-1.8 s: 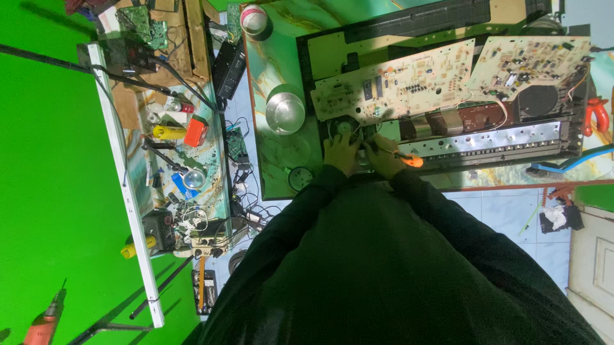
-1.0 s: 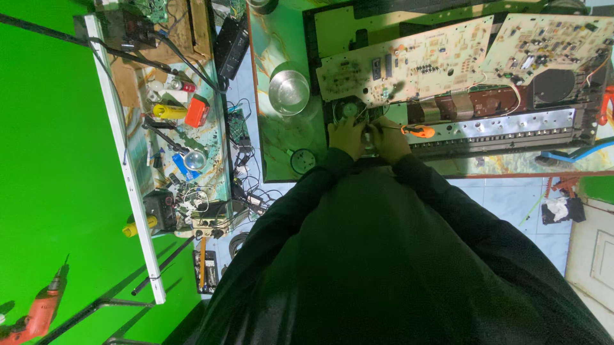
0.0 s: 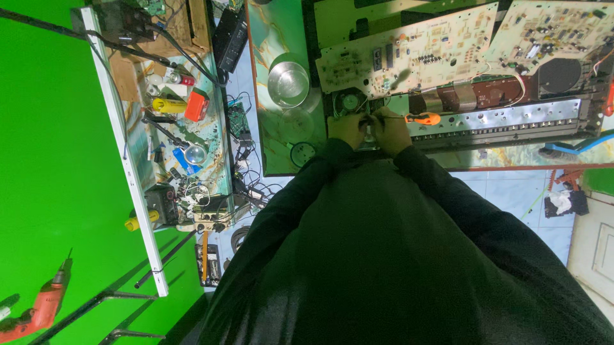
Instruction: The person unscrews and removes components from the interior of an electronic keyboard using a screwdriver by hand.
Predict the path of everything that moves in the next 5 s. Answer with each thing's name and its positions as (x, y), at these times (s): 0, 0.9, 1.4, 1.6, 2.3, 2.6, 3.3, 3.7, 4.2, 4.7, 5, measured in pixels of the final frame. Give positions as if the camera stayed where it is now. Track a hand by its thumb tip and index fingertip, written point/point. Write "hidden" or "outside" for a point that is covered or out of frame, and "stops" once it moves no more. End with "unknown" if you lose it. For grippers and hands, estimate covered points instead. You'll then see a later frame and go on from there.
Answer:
orange and black screwdriver: (411, 118) (412, 121) (389, 125) (379, 130) (380, 112) (378, 114) (384, 112) (379, 118) (377, 118) (372, 116) (381, 120)
left hand: (365, 126)/(366, 118) (367, 126)/(366, 116) (368, 125)/(370, 111) (386, 140)/(383, 115) (394, 113)/(391, 111) (390, 114)/(393, 110) (390, 117)/(393, 104) (383, 123)/(385, 108) (386, 122)/(385, 114) (373, 119)/(374, 109) (378, 123)/(377, 111)
right hand: (373, 119)/(375, 118) (373, 118)/(376, 118) (373, 130)/(372, 117) (369, 141)/(369, 124) (406, 109)/(404, 92) (383, 114)/(377, 101) (388, 112)/(382, 98) (384, 117)/(378, 104) (376, 122)/(375, 107) (378, 121)/(368, 106) (381, 123)/(377, 105)

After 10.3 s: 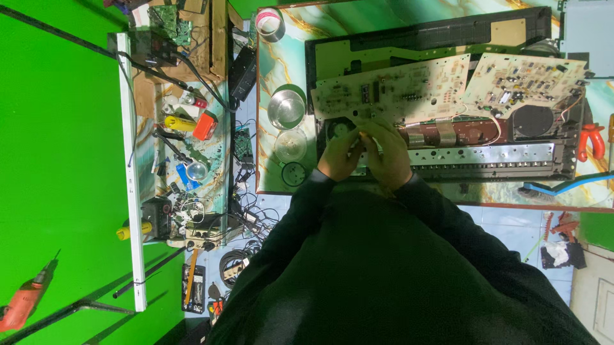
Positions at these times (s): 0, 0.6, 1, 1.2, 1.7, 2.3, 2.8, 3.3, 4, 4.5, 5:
right hand: (364, 136)/(362, 125) (356, 144)/(362, 130) (357, 143)/(360, 129) (362, 146)/(362, 129) (361, 144)/(366, 124) (365, 142)/(365, 127) (363, 138)/(366, 128) (367, 137)/(364, 130) (366, 136)/(366, 122) (362, 143)/(367, 126) (350, 145)/(360, 122)

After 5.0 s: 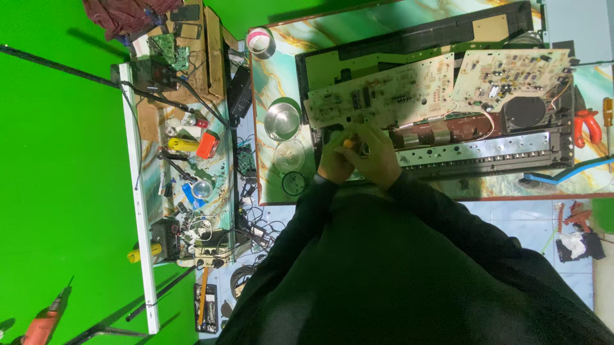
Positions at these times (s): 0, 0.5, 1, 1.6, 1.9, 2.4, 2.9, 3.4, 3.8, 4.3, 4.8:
orange and black screwdriver: (348, 145) (351, 140) (353, 142) (352, 140) (355, 136) (336, 145) (325, 140) (332, 142) (325, 132) (321, 94) (348, 101)
left hand: (354, 151)/(357, 140) (354, 148)/(356, 135) (355, 148)/(357, 133) (356, 149)/(361, 137) (358, 153)/(357, 134) (349, 148)/(347, 150) (351, 157)/(348, 146) (350, 148)/(347, 149) (348, 142)/(345, 145) (336, 140)/(334, 138) (342, 147)/(341, 145)
right hand: (344, 151)/(351, 128) (357, 138)/(353, 128) (351, 148)/(352, 133) (357, 141)/(351, 127) (358, 138)/(354, 124) (361, 148)/(356, 133) (355, 156)/(355, 150) (354, 153)/(357, 151) (356, 153)/(355, 151) (360, 151)/(362, 152) (357, 152)/(354, 151)

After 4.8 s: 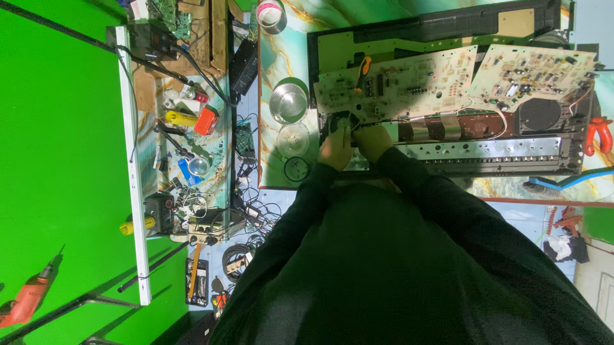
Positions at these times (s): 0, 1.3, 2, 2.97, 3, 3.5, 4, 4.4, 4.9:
orange and black screwdriver: (359, 86) (378, 117) (335, 222) (309, 171) (311, 169) (306, 150) (310, 146) (314, 149) (320, 163)
left hand: (348, 134)/(347, 133) (355, 157)/(357, 156) (289, 227)/(293, 221) (269, 189)/(273, 178) (268, 186)/(273, 175) (266, 156)/(274, 149) (275, 149)/(282, 148) (277, 152)/(278, 156) (283, 167)/(286, 160)
right hand: (361, 140)/(359, 139) (366, 147)/(364, 145) (299, 218)/(301, 210) (277, 181)/(276, 175) (277, 178)/(276, 172) (275, 155)/(275, 150) (282, 152)/(281, 143) (280, 161)/(276, 155) (279, 170)/(278, 166)

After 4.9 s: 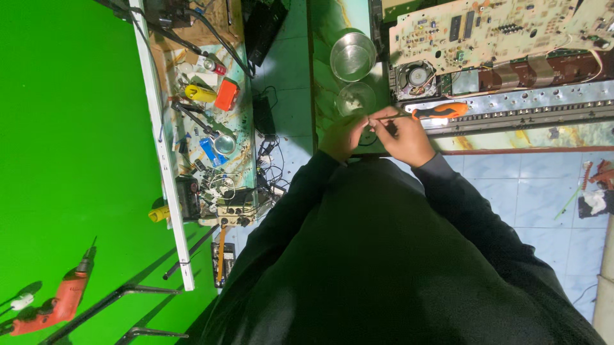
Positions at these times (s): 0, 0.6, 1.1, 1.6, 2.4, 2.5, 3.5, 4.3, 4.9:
orange and black screwdriver: (419, 113) (435, 139) (510, 119) (486, 107) (466, 112) (460, 114) (457, 107) (438, 111) (436, 108)
left hand: (364, 125)/(368, 116) (367, 121)/(371, 108) (423, 105)/(430, 89) (417, 115)/(407, 98) (407, 112)/(403, 96) (405, 113)/(403, 98) (397, 110)/(405, 94) stops
right hand: (375, 124)/(372, 120) (382, 123)/(384, 117) (436, 101)/(434, 93) (433, 104)/(435, 97) (418, 101)/(419, 94) (413, 102)/(415, 97) (411, 96)/(410, 91) (407, 99)/(404, 92) (406, 99)/(404, 95)

